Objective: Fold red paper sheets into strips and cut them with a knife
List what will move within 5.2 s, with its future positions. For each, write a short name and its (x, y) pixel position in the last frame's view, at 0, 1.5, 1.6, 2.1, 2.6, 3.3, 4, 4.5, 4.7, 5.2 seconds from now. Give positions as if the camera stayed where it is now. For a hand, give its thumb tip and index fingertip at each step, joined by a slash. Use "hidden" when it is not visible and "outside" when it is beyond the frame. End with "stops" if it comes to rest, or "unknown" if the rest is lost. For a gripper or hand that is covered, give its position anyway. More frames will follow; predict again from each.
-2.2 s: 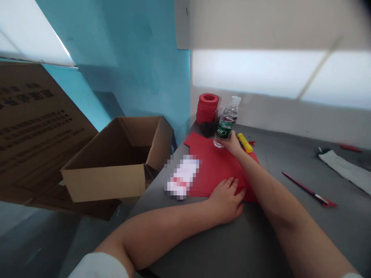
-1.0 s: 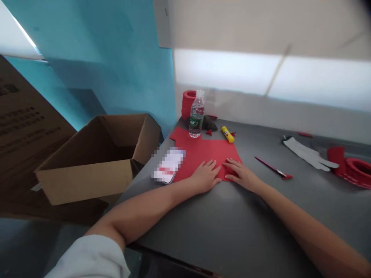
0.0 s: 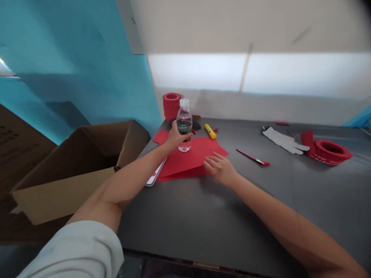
red paper sheet: (193, 157) (253, 185) (253, 183) (253, 183) (253, 183) (253, 183) (257, 201) (243, 194) (240, 191) (233, 173)
stack of red paper sheets: (163, 138) (163, 138) (194, 162) (193, 161) (192, 159) (190, 152) stops
smartphone: (154, 177) (154, 177) (154, 177) (154, 177) (154, 177) (153, 163) stops
thin red craft knife: (253, 158) (253, 158) (253, 158) (253, 158) (253, 158) (253, 158) (253, 158) (248, 155) (242, 150) (243, 151)
left hand: (192, 134)/(181, 122) (181, 147)/(179, 132) (170, 144)/(171, 140) (156, 151)/(164, 149) (156, 150)/(165, 148) (159, 141)/(166, 137) (219, 223)/(227, 201) (196, 187)/(214, 190) (195, 186)/(211, 190) (194, 178)/(221, 173)
right hand: (207, 164)/(203, 165) (278, 212)/(263, 202) (247, 202)/(236, 195) (192, 179)/(185, 174) (187, 175)/(185, 175) (182, 174)/(182, 167) (275, 162)/(271, 159) (259, 156)/(255, 155) (253, 150)/(251, 143) (234, 198)/(232, 183)

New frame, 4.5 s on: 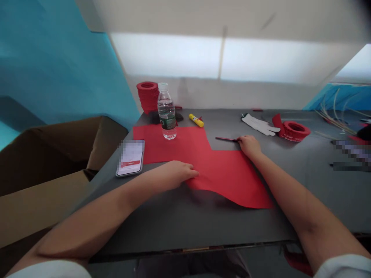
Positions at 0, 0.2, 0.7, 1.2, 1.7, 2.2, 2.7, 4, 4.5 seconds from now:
red paper sheet: (226, 175) (223, 173) (215, 156) (208, 145) (208, 164) (208, 135) (196, 148) (188, 153) (188, 152)
left hand: (180, 177)/(199, 178) (180, 176)/(196, 178) (177, 168)/(203, 159) (187, 140)/(169, 111) (200, 189)/(208, 167) (189, 151)/(188, 126) (177, 141)/(176, 135) (185, 145)/(181, 137) (185, 146)/(180, 137)
right hand: (239, 141)/(236, 140) (234, 136)/(232, 129) (218, 181)/(215, 167) (229, 159)/(232, 168) (221, 163)/(226, 150) (245, 133)/(241, 131) (209, 140)/(212, 149) (202, 146)/(207, 152) (202, 146)/(206, 152)

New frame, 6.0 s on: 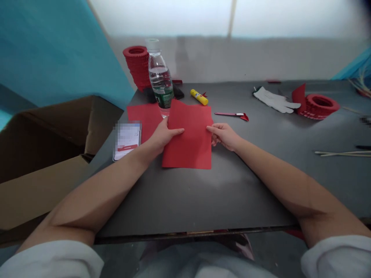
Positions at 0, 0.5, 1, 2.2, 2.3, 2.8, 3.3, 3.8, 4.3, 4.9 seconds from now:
left hand: (187, 129)/(179, 118) (187, 130)/(180, 118) (187, 129)/(180, 118) (186, 129)/(180, 118) (186, 129)/(180, 118) (187, 130)/(180, 119) (186, 130)/(182, 123) (183, 134)/(182, 124) (183, 135)/(183, 125) (186, 146)/(186, 127)

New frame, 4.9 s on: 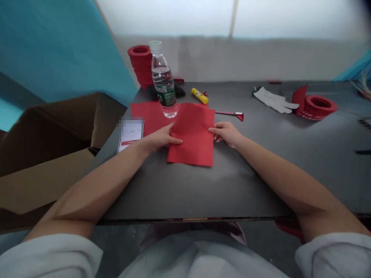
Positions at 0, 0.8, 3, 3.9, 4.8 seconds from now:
red paper sheet: (193, 135) (192, 135) (198, 142) (194, 145) (194, 145)
left hand: (185, 142)/(186, 124) (184, 144)/(181, 115) (183, 137)/(173, 135) (195, 162)/(200, 145) (192, 168)/(200, 146)

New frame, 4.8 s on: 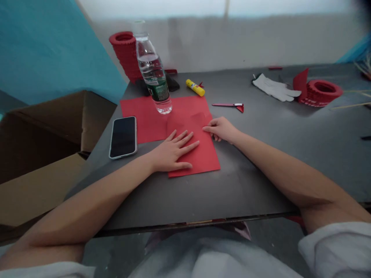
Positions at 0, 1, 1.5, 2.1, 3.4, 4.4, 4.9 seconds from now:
right hand: (203, 129)/(210, 133) (200, 132)/(212, 133) (201, 131)/(211, 134) (201, 131)/(212, 132) (201, 130)/(209, 134) (252, 260)/(267, 275) (248, 265)/(238, 261)

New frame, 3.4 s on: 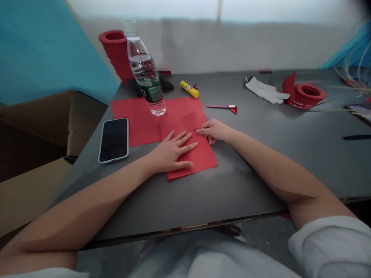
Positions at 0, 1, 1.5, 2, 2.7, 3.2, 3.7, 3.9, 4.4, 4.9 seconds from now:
right hand: (196, 132)/(204, 136) (248, 263)/(262, 277) (244, 266)/(234, 262) (228, 256)/(226, 260) (201, 133)/(197, 130) (205, 127)/(203, 121) (200, 139)/(198, 138) (201, 139)/(197, 140) (200, 138)/(198, 138) (200, 136)/(196, 135)

